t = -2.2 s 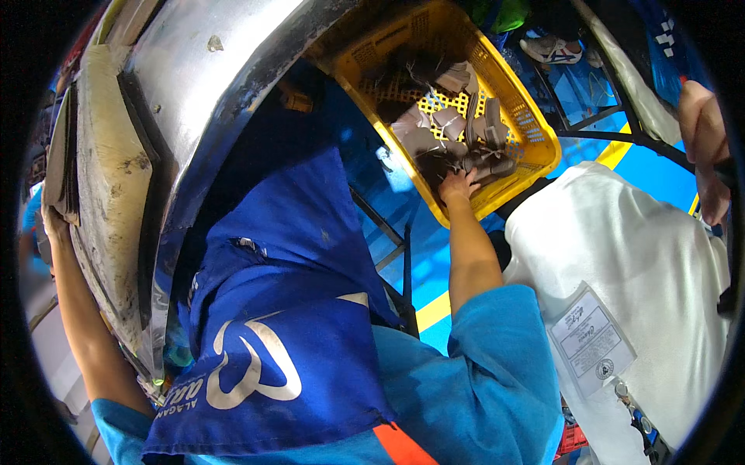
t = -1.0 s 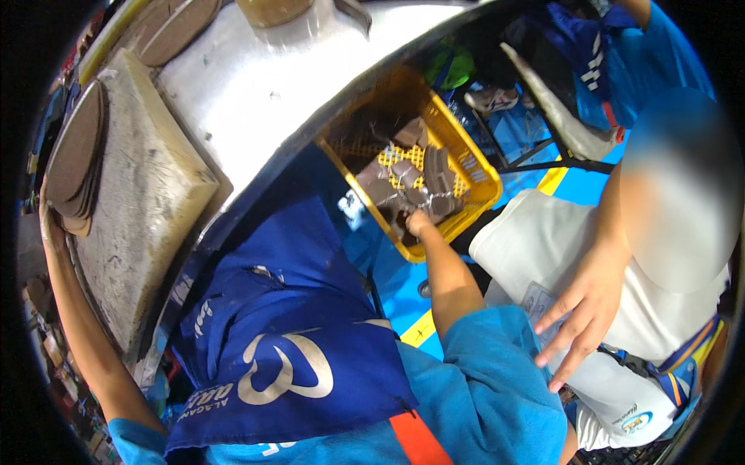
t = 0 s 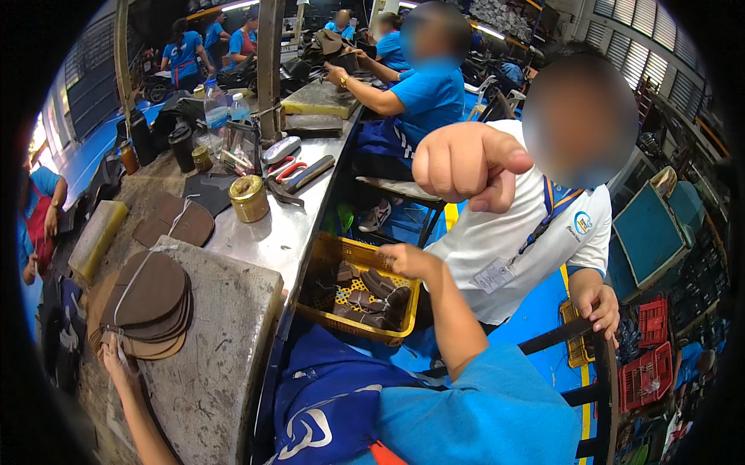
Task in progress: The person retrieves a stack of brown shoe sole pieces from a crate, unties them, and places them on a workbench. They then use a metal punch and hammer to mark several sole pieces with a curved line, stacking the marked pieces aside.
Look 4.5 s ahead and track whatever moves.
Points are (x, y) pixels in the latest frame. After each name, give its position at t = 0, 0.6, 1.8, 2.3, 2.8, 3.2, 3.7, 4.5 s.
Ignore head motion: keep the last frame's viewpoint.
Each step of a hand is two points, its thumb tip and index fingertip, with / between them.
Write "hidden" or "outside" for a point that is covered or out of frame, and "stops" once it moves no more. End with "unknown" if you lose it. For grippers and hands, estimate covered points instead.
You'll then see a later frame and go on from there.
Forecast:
left hand: (108, 336)/(108, 330) (117, 335)/(112, 332) (112, 333)/(106, 331) (133, 324)/(122, 320) (133, 311)/(128, 311) (130, 308)/(121, 312) (124, 326)/(114, 325) unknown
right hand: (391, 267)/(376, 257) (373, 272)/(332, 251) (156, 305)/(112, 312) unknown

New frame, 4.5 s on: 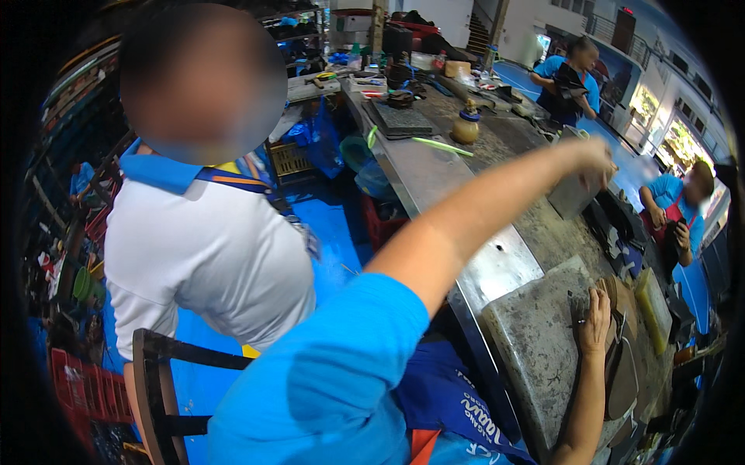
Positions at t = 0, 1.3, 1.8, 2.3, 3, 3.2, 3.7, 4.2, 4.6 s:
dark brown leather bundle marked 8: (620, 370) (620, 370) (620, 379) (645, 360) (666, 401) (666, 340) (585, 327) (613, 301) (559, 337)
brown leather stack marked 6: (608, 381) (608, 381) (611, 382) (643, 360) (665, 400) (662, 344) (585, 328) (621, 292) (590, 315)
tan leather bundle: (603, 370) (603, 370) (603, 370) (610, 362) (632, 319) (627, 303) stops
metal punch: hidden (608, 295) (574, 331) (586, 332) (591, 303) (592, 295) (541, 289) hidden hidden
left hand: (614, 179)/(609, 165) (629, 279)/(628, 289) (601, 313)/(600, 322) (614, 327)/(606, 327) (651, 288)/(639, 285) (625, 268)/(615, 294) (587, 270)/(583, 267) (648, 266)/(650, 234) (609, 309)/(606, 300)
right hand: (591, 307)/(593, 287) (639, 355)/(650, 354) (598, 346)/(624, 346) (662, 351)/(659, 357) unknown

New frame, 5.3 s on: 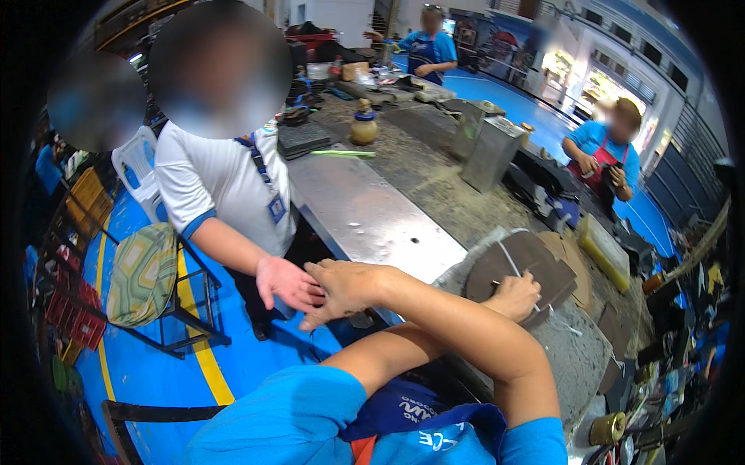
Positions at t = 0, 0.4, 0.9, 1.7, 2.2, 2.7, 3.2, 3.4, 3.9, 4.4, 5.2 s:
brown leather stack marked 6: (520, 267) (540, 260) (533, 270) (520, 287) (548, 316) (544, 325) (587, 301) (561, 289) (529, 299) stops
white tie ribbon: (510, 260) hidden hidden (530, 290) (530, 321) (514, 292) (604, 275) (575, 284) (536, 307) (540, 306) (547, 308)
metal punch: (496, 285) hidden hidden hidden hidden hidden (519, 288) hidden hidden hidden hidden
left hand: (535, 297)/(527, 291) (544, 309)/(540, 297) (545, 323)/(547, 306) (557, 270)/(546, 265) (559, 277)/(557, 261) (543, 269)/(535, 272) (564, 258)/(552, 263) (546, 245)/(546, 252) (527, 264)/(528, 256) stops
right hand: (305, 328)/(318, 272) (297, 192)/(286, 178) (241, 114)/(243, 104) (568, 289)/(568, 286) (590, 300)/(573, 308) (537, 296)/(552, 300) (630, 282)/(629, 282) (597, 295)/(593, 298) (581, 126)/(574, 79) (559, 298)/(563, 290) (618, 320)/(619, 314)

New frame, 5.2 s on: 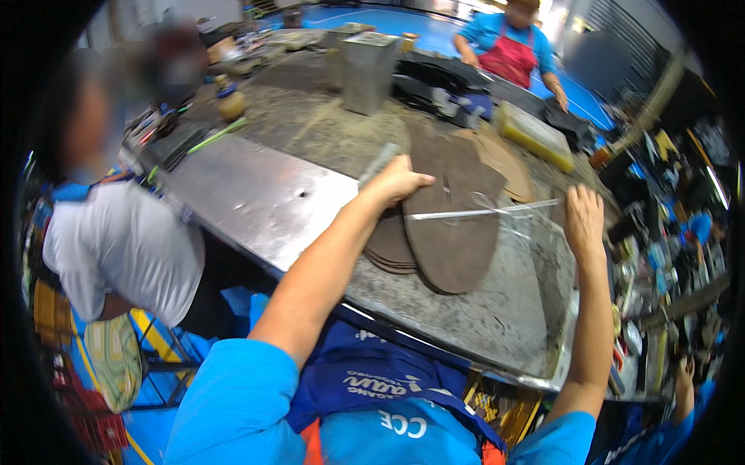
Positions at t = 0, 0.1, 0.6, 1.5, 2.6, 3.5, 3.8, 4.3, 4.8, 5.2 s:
dark brown leather bundle marked 8: (390, 241) (390, 241) (390, 241) (390, 241) (390, 241) (390, 241) (403, 214) (404, 167) (400, 172) (400, 172)
brown leather stack marked 6: (454, 213) (450, 212) (449, 214) (463, 199) (479, 230) (480, 235) (477, 236) (523, 136) (495, 242) (500, 240)
white tie ribbon: (487, 210) (474, 214) (475, 215) (509, 252) (583, 218) stops
single brown leather piece: hidden hidden hidden hidden hidden hidden hidden (532, 127) (503, 235) (507, 234)
left hand: (435, 180)/(434, 168) (431, 180)/(432, 165) (429, 178)/(429, 163) (429, 163)/(417, 162) (477, 178)/(469, 163) (423, 171)/(389, 160) (422, 178)/(402, 166) (394, 139)/(380, 126) (419, 142)/(405, 131) (459, 184)/(455, 189)
right hand: (571, 207)/(571, 200) (588, 203)/(590, 190) (504, 227)/(509, 220) (513, 240)/(523, 211) (648, 301)/(650, 303) (552, 284)/(556, 274) (453, 244)/(440, 208) (576, 134)/(561, 114) (542, 277)/(530, 261) (454, 239)/(475, 233)

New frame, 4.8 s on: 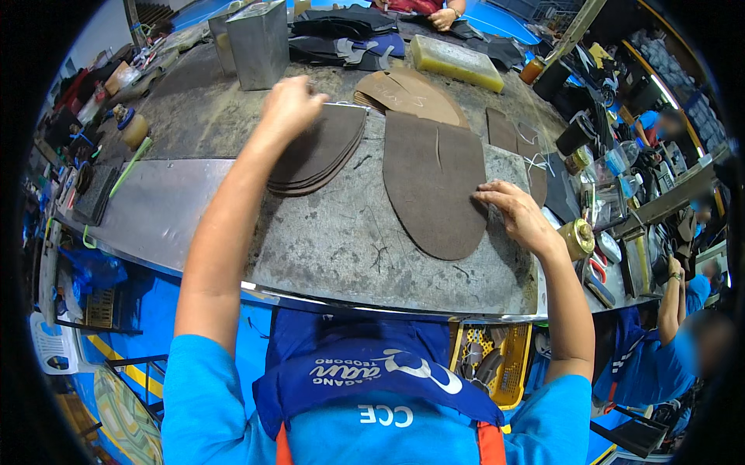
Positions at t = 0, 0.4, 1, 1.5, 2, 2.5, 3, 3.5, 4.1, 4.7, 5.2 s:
brown leather stack marked 6: (434, 183) (438, 179) (440, 187) (421, 184) (421, 184) (421, 184) (421, 184) (404, 182) stops
single brown leather piece: (434, 180) (443, 174) (536, 174) (527, 173) stops
metal punch: hidden hidden (399, 134) (393, 109) (408, 156) (407, 174) (420, 138) (424, 147) (441, 160) (451, 162) (440, 162)
hammer: (594, 286) (594, 286) (594, 286) (594, 286) (586, 276) (596, 287) (603, 283) (494, 208) (517, 181) (582, 127) (542, 133)
left hand: (323, 100)/(306, 93) (378, 131)/(376, 137) (407, 157)/(387, 133) (407, 99)/(414, 115) (415, 160)/(405, 151) (394, 169)/(383, 170) (421, 148)/(421, 155) (433, 152)/(429, 147) (452, 164)/(445, 169) (459, 169)/(449, 166) (453, 169)/(445, 169)
right hand: (496, 208)/(478, 194) (387, 192)/(409, 179) (563, 169)/(567, 175) (589, 288)/(591, 268) (590, 290)/(594, 266) (589, 292)/(595, 277) (588, 303)/(601, 293) (488, 231)/(500, 214) (508, 212)/(520, 185) (558, 155)/(580, 129) (521, 162)/(537, 130)

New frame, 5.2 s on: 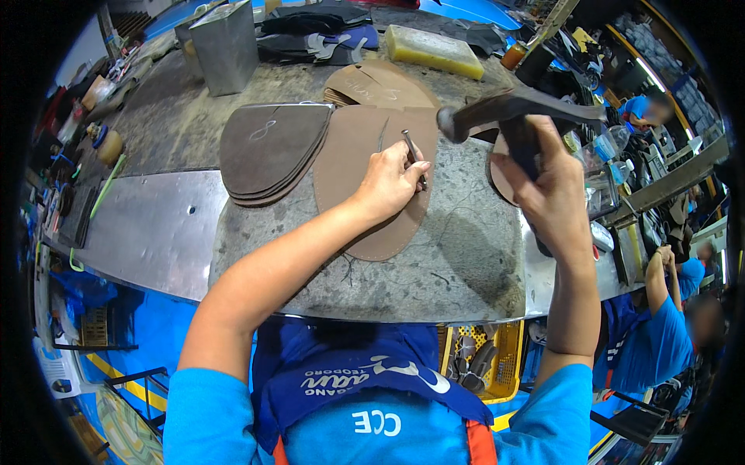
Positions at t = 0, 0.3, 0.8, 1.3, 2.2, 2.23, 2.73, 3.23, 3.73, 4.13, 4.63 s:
metal punch: (414, 159) (432, 161) (419, 163) (415, 166) (412, 176) (414, 176) (415, 180) (427, 187) (424, 207) (424, 209) (416, 206)
hammer: (520, 134) (568, 118) (576, 113) (560, 119) (528, 130) (546, 124) (555, 125) (529, 149) (484, 172) (483, 174) (486, 167)
left hand: (428, 166)/(420, 167) (439, 175)/(428, 169) (432, 172)/(418, 170) (428, 175)/(416, 175) (428, 186)/(417, 181) (426, 185)/(415, 181) (427, 190)/(414, 188) (433, 204)/(421, 191) (433, 214)/(425, 202) (426, 213)/(420, 202) (420, 211)/(411, 199)
right hand: (501, 159)/(519, 122) (519, 141)/(542, 103) (526, 135)/(548, 105) (522, 143)/(544, 104) (501, 159)/(519, 120) (512, 149)/(534, 111) (514, 155)/(540, 115) (490, 181)/(504, 142) (476, 205)/(480, 162) (475, 207)/(480, 163) (478, 203)/(485, 158)

